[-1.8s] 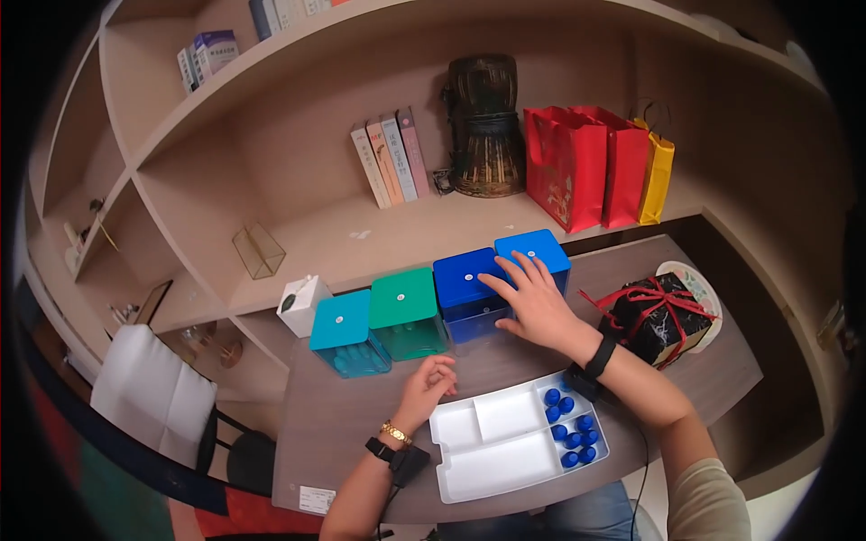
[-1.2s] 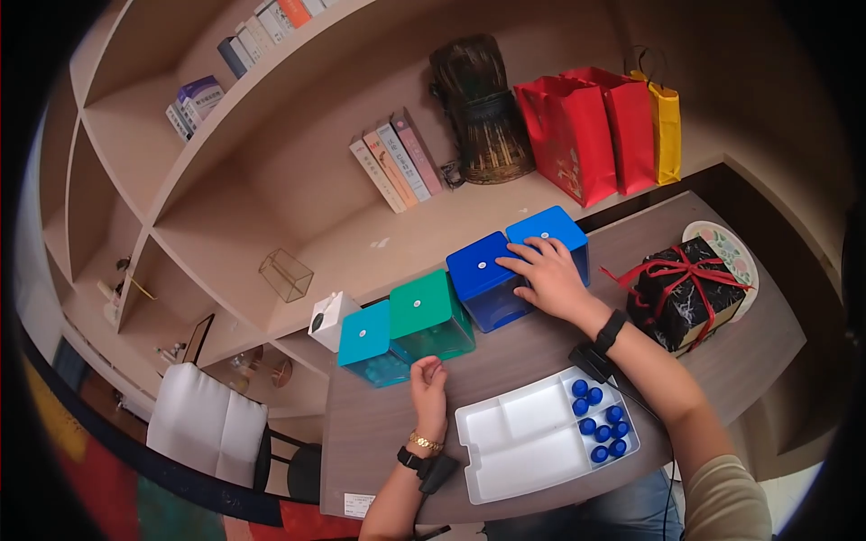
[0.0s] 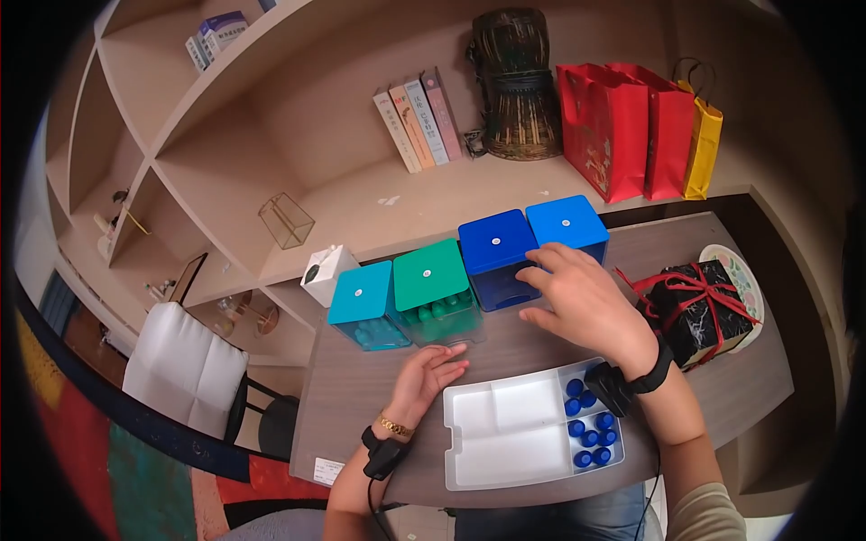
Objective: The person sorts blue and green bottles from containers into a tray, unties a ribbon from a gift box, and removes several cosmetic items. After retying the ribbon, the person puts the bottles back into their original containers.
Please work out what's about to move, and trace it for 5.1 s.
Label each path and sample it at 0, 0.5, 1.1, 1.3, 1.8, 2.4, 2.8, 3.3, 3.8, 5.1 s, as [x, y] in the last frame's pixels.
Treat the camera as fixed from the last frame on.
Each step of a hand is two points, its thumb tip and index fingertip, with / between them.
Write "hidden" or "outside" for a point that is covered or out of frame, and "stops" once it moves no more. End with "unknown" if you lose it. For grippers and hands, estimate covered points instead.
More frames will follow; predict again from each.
clear drawer of green container: [441, 314] [441, 317] [441, 322] [443, 332] [456, 346] [483, 343] [485, 344] [490, 340] stops
bunch of small green bottles: hidden hidden hidden hidden [444, 352] [444, 352] [456, 359] [468, 364] [473, 365] [476, 363]
left hand: [439, 346]/[448, 351] [400, 332]/[394, 320] [400, 333]/[403, 317] [400, 335]/[401, 317] [407, 338]/[413, 335] [432, 335]/[447, 321] stops

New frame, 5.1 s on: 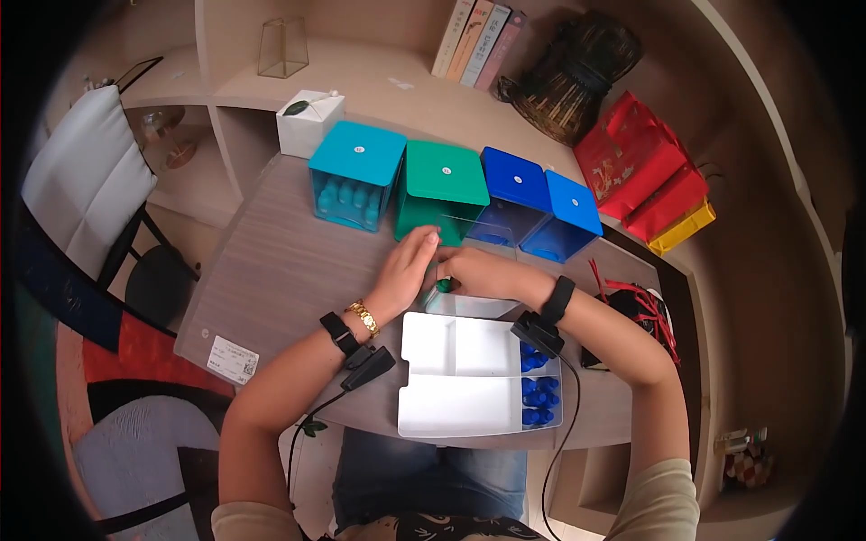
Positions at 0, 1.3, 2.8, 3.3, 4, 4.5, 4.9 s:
bunch of small green bottles: [445, 283] [461, 272] [421, 349] stops
bunch of small green bottles: hidden hidden [451, 269] [441, 277] [442, 278] [450, 281] [454, 287]
right hand: [450, 303]/[430, 292] [460, 286]/[447, 270] [470, 275]/[454, 252] [452, 288]/[444, 261] [438, 295]/[449, 274] [456, 290]/[448, 272] [461, 301]/[442, 287]

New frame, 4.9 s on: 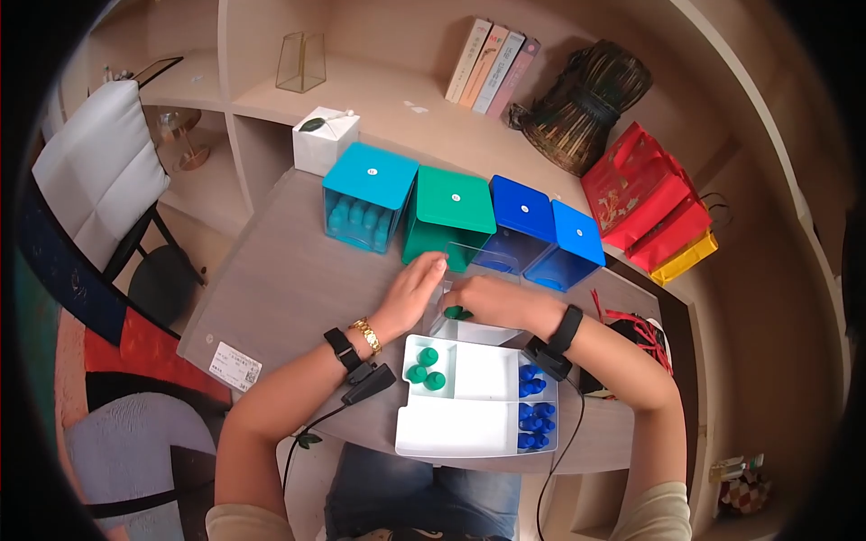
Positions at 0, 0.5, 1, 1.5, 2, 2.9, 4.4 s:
clear drawer of green container: [476, 293] [476, 292] [477, 292] [477, 293] [476, 294] [478, 292] [444, 275]
bunch of small green bottles: [457, 311] [467, 366] [447, 363] [437, 370] stops
small green bottle: hidden [483, 293] [483, 293] [483, 293] [483, 294] [445, 389] [443, 393]
left hand: [438, 261]/[445, 259] [439, 260]/[445, 258] [439, 261]/[445, 258] [439, 261]/[445, 258] [440, 262]/[445, 258] [441, 262]/[446, 257] [390, 239]/[402, 224]
right hand: [463, 325]/[446, 310] [474, 379]/[450, 344] [444, 381]/[442, 353] [448, 387]/[442, 364] [500, 284]/[491, 277] [471, 398]/[461, 387] [474, 315]/[478, 307]

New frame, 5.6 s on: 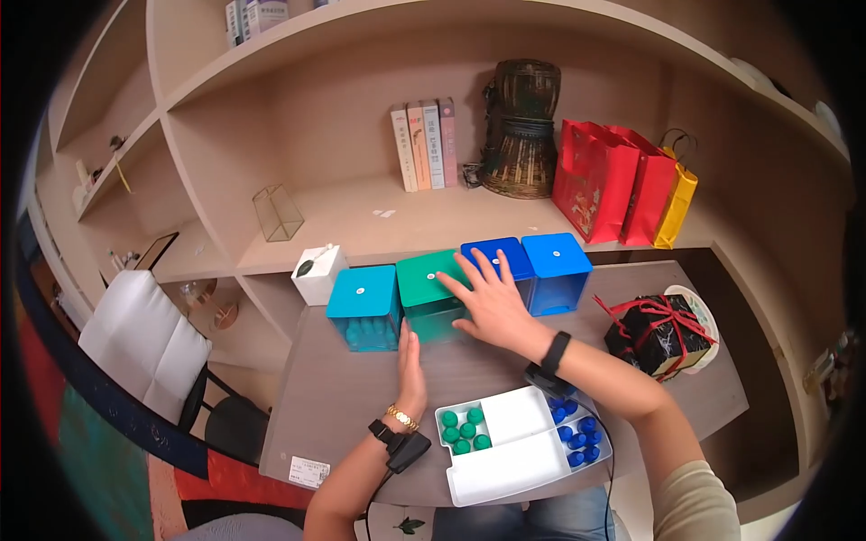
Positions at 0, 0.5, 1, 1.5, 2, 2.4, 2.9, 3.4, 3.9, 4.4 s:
light blue container: [556, 272] [556, 272] [556, 272] [556, 272] [594, 272] [611, 269] stops
dark blue container: [501, 266] [501, 266] [501, 266] [501, 266] [542, 276] [562, 272] stops
green container: [433, 293] [441, 286] [460, 286] [458, 287] [480, 284] [503, 278] stops
teal container: [365, 306] [365, 306] [365, 306] [366, 306] [392, 303] [426, 301] [442, 302] stops
clear drawer of green container: [438, 318] [442, 309] [462, 305] [461, 312] [480, 309] [499, 302] [507, 297] stops
clear drawer of teal container: [369, 329] [369, 329] [369, 329] [369, 329] [396, 326] [430, 325] [446, 326] stops
left hand: [415, 335]/[405, 322] [438, 343]/[417, 321] [422, 341]/[411, 322] [316, 316]/[316, 309] [352, 314]/[359, 309] [382, 317]/[393, 306] [414, 329]/[413, 323] [421, 338]/[412, 335] [422, 338]/[406, 328] [428, 346]/[408, 328]
right hand: [458, 321]/[445, 273] [461, 306]/[465, 265] [487, 300]/[491, 261] [440, 314]/[426, 273] [444, 304]/[447, 279] [471, 292]/[466, 264] [488, 337]/[488, 297] [484, 345]/[482, 303] [483, 346]/[476, 314] [482, 345]/[476, 314]

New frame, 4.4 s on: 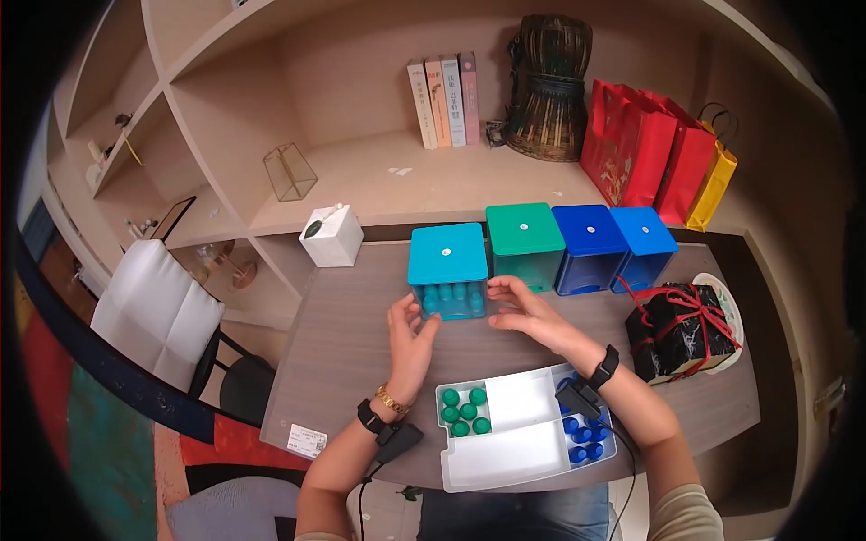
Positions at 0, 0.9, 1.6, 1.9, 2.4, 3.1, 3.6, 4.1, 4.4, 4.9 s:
clear drawer of teal container: [451, 296] [450, 318] [457, 327] [469, 330] [497, 333] [505, 328] stops
pair of small teal bottles: hidden hidden hidden hidden [512, 324] [509, 322] [497, 323] [498, 328] [501, 327] [497, 311]
left hand: [435, 316]/[416, 296] [398, 304]/[408, 307] [408, 324]/[415, 296] [421, 331]/[426, 303] [445, 322]/[451, 302] [449, 313]/[460, 308] stops
right hand: [490, 322]/[488, 285] [485, 336]/[487, 290] [493, 353]/[493, 293] [510, 362]/[502, 305] [547, 331]/[545, 305] [527, 325]/[508, 305] [507, 337]/[490, 304] [508, 342]/[495, 309] [509, 339]/[494, 309] [507, 329]/[487, 298]

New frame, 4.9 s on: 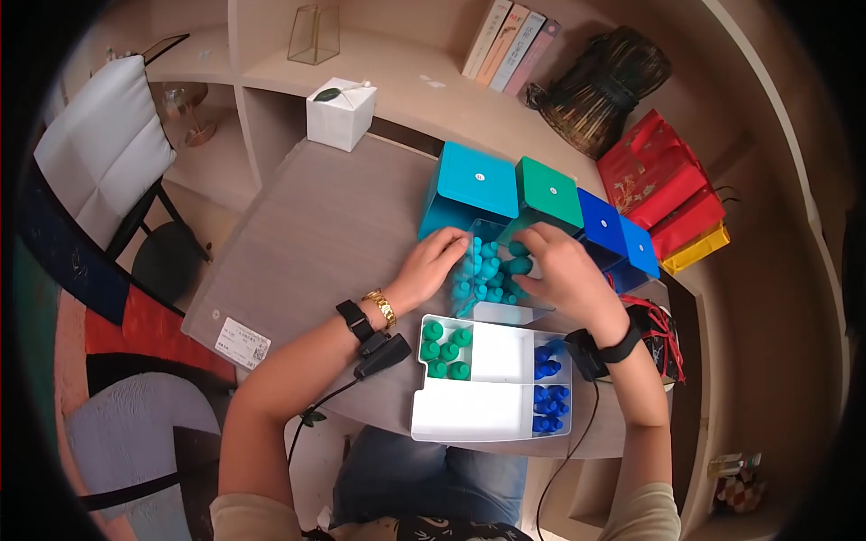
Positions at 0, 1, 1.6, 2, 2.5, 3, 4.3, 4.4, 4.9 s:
pair of small teal bottles: [518, 258] [431, 413] stops
pair of small teal bottles: hidden hidden hidden [505, 272] [506, 272] [513, 263] [455, 415] stops
right hand: [524, 280]/[519, 242] [445, 434]/[439, 391] [526, 299]/[504, 254] [518, 290]/[501, 258] [510, 275]/[503, 256] [516, 263]/[513, 253] [457, 424]/[461, 394] [470, 430]/[471, 393] [467, 436]/[461, 397]

